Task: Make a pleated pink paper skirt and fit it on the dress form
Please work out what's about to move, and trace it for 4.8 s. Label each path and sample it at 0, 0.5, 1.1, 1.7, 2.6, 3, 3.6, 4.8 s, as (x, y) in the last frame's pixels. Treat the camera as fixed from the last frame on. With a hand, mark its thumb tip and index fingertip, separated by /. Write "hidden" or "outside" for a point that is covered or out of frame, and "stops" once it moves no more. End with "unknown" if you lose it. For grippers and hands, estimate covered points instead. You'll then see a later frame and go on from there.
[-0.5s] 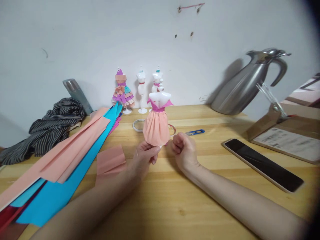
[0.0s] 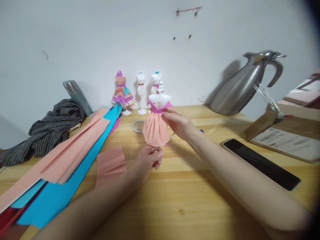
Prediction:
left hand: (165, 152)/(161, 153) (162, 150)/(159, 150) (151, 141)/(149, 146) (153, 141)/(149, 148) (156, 146)/(152, 148) (150, 138)/(148, 145) (157, 143)/(154, 148) (149, 136)/(147, 145)

